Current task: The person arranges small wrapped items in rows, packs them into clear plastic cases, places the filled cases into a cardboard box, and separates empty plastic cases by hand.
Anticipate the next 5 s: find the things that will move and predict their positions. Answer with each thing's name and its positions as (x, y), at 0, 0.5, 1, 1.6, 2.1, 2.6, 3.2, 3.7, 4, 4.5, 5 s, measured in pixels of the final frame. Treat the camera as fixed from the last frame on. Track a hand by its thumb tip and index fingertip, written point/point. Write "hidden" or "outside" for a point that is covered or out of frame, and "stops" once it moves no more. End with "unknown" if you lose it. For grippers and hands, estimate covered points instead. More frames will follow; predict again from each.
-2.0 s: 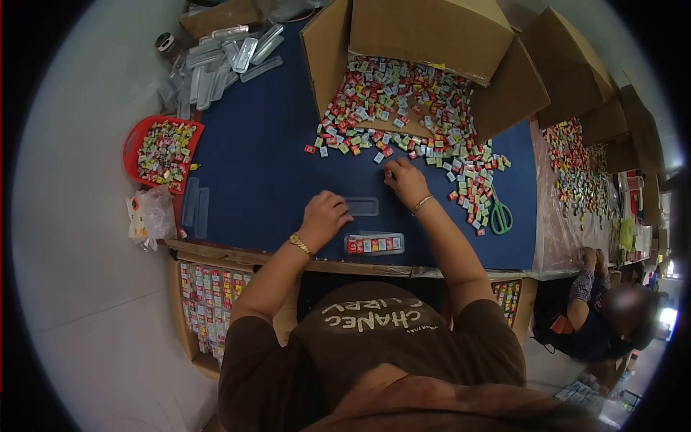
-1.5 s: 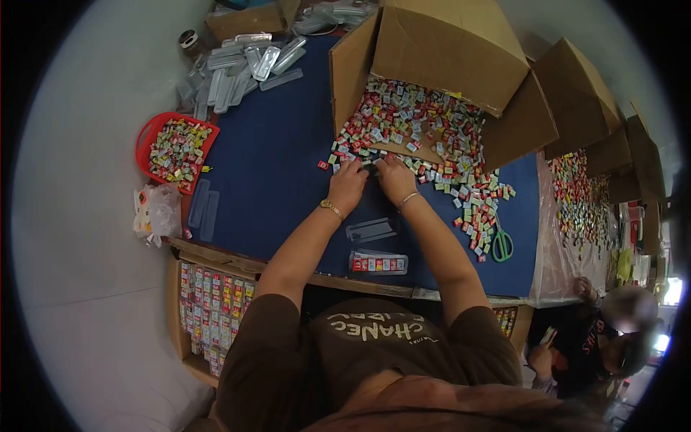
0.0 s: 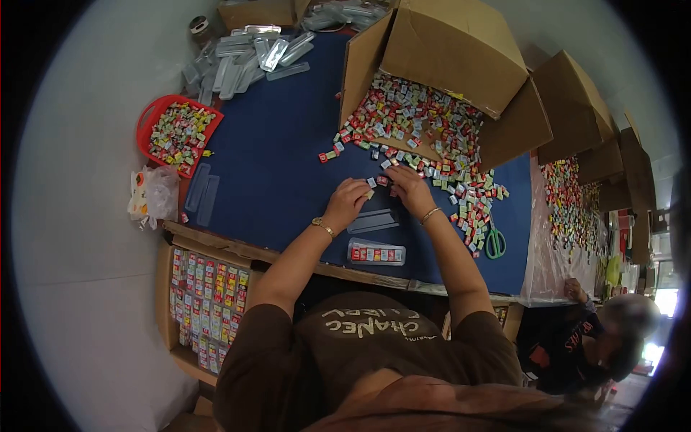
left hand: (366, 196)/(369, 188) (360, 201)/(363, 188) (369, 191)/(369, 182) (373, 185)/(370, 175) (356, 197)/(359, 185) (328, 186)/(330, 176) (353, 205)/(351, 189) (368, 208)/(369, 186) (374, 204)/(376, 188) (366, 205)/(368, 192) (362, 205)/(366, 190)
right hand: (394, 187)/(387, 173) (383, 194)/(386, 187) (390, 195)/(396, 192) (392, 193)/(392, 186) (388, 192)/(387, 184) (396, 196)/(395, 189) (391, 204)/(390, 190) (388, 202)/(386, 187) (399, 181)/(395, 172) (378, 201)/(376, 192) (394, 200)/(391, 187)

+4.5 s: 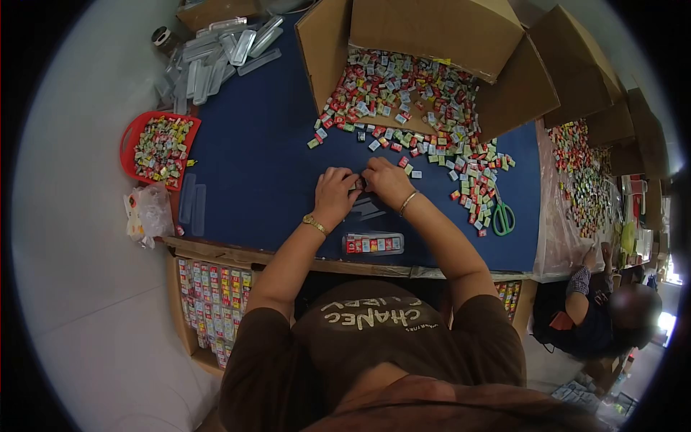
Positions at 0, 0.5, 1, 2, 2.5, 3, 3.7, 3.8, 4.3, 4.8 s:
clear plastic case: (368, 208) (368, 208) (368, 208) (367, 206) (373, 242) (371, 242) (378, 245) stops
clear plastic case: (199, 210) (199, 210) (199, 210) (199, 210) (199, 210) (199, 210) (306, 203) (316, 198) (355, 205) (359, 210)
clear plastic case: (187, 199) (187, 199) (187, 199) (187, 199) (187, 199) (187, 199) (307, 182) (313, 177) (315, 184) (315, 184)
row of small wrapped items: (361, 184) (366, 181) (351, 184) (367, 206) (373, 242) (372, 242) (378, 245) stops
left hand: (357, 192)/(358, 178) (353, 193)/(355, 177) (331, 197)/(332, 171) (350, 217)/(349, 203) (357, 256)/(361, 233) (344, 251)/(345, 228) (316, 209)/(309, 185) (327, 208)/(324, 189) (379, 213)/(383, 207) (366, 183)/(369, 173)
right hand: (370, 186)/(367, 177) (388, 183)/(383, 170) (380, 186)/(369, 171) (393, 204)/(392, 198) (399, 250)/(398, 239) (395, 255)/(395, 238) (409, 201)/(410, 191) (405, 189)/(406, 177) (406, 186)/(405, 172) (414, 181)/(413, 170)

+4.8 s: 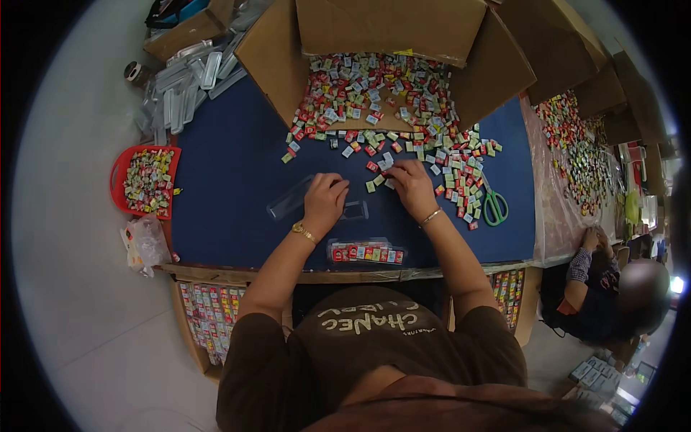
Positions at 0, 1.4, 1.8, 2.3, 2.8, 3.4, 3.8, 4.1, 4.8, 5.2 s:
clear plastic case: (367, 254) (353, 254) (361, 254) stops
clear plastic case: (343, 211) (343, 211) (344, 225) (360, 225) stops
row of small wrapped items: (367, 254) (353, 255) (361, 255) stops
left hand: (343, 191)/(344, 180) (338, 271)/(336, 241) (340, 233)/(339, 215) (369, 193)/(367, 179) (363, 193)/(371, 176) (363, 169)/(362, 163) (354, 196)/(357, 176) (362, 197)/(366, 177) (351, 196)/(347, 179) (354, 199)/(357, 178)
right hand: (392, 182)/(388, 172) (374, 267)/(360, 250) (383, 227)/(380, 209) (382, 184)/(378, 172) (386, 191)/(389, 179) (386, 178)/(387, 175) (398, 193)/(398, 179) (390, 191)/(390, 180) (396, 179)/(395, 170) (397, 164)/(396, 152)

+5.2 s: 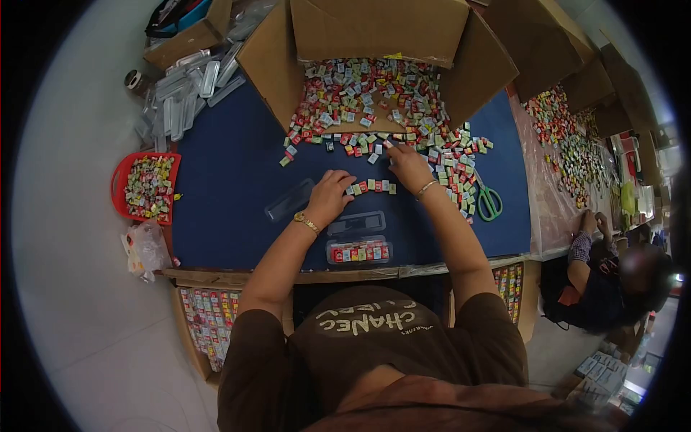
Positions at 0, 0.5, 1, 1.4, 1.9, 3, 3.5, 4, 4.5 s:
clear plastic case: (356, 224) (356, 224) (356, 224) (353, 224) (350, 223) (355, 247) stops
clear plastic case: (289, 199) (289, 199) (289, 199) (289, 199) (289, 199) (289, 199) (289, 199) (302, 198) (355, 210)
row of small wrapped items: (370, 187) (372, 185) (359, 204) (353, 224) (350, 223) (356, 247) stops
left hand: (351, 200)/(353, 178) (357, 194)/(363, 177) (347, 212)/(352, 198) (334, 230)/(339, 219) (333, 236)/(335, 219) (337, 259)/(340, 238) (336, 264)/(337, 242) (296, 209)/(294, 194) (355, 162)/(359, 151)
right hand: (391, 164)/(390, 152) (390, 195)/(384, 174) (376, 207)/(368, 199) (378, 226)/(377, 218) (364, 223)/(358, 216) (387, 252)/(378, 239) (377, 259)/(368, 239) (404, 194)/(406, 180) (371, 150)/(367, 141)

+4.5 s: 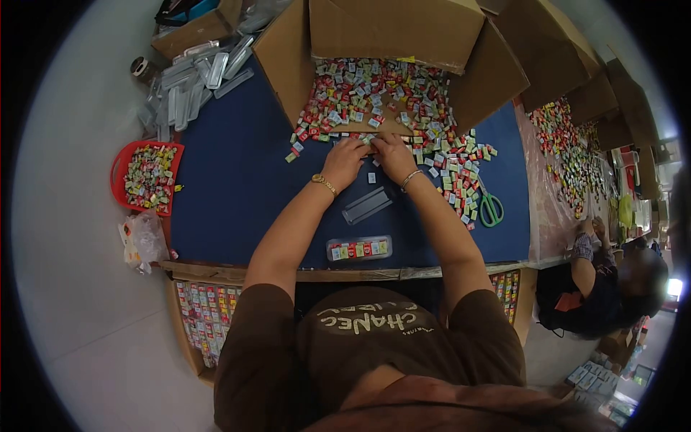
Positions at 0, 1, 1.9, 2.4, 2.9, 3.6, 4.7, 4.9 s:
left hand: (362, 162)/(366, 152) (352, 184)/(358, 170) (328, 173)/(334, 160) (348, 193)/(343, 179) (356, 197)/(355, 177) (360, 198)/(361, 183) (364, 194)/(364, 181) (336, 198)/(336, 174)
right hand: (378, 151)/(374, 142) (383, 188)/(379, 179) (387, 179)/(382, 173) (389, 176)/(398, 173) (371, 156)/(371, 145) (374, 189)/(371, 178) (379, 189)/(377, 178) (395, 188)/(391, 173)

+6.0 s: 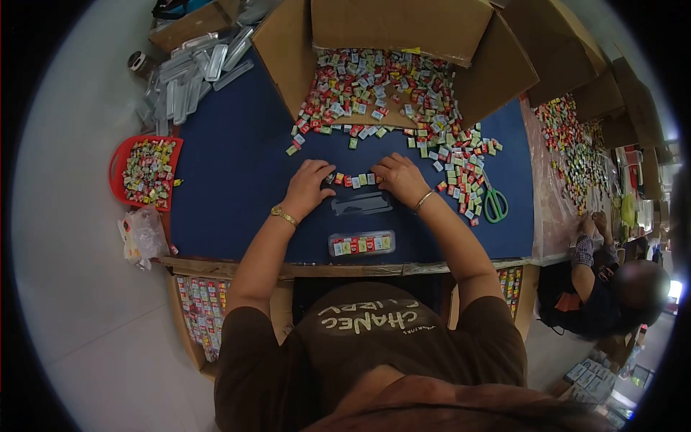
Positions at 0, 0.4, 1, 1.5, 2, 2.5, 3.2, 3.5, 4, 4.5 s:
row of small wrapped items: (355, 179) (355, 185) (353, 188) (349, 188) (349, 189) (355, 185) (361, 208) (365, 211) (365, 206) (364, 204)
left hand: (332, 190)/(333, 167) (342, 196)/(347, 175) (341, 196)/(344, 181) (333, 195)/(335, 184) (333, 200)/(335, 182) (347, 201)/(346, 180) (352, 217)/(355, 203) (345, 218)/(350, 204) (347, 216)/(347, 202) (347, 222)/(350, 198)
right hand: (383, 186)/(374, 170) (376, 187)/(368, 175) (365, 197)/(356, 182) (359, 191)/(353, 178) (375, 188)/(365, 170) (376, 189)/(364, 175) (378, 205)/(371, 199) (387, 205)/(385, 200) (385, 199)/(386, 194) (387, 207)/(380, 194)

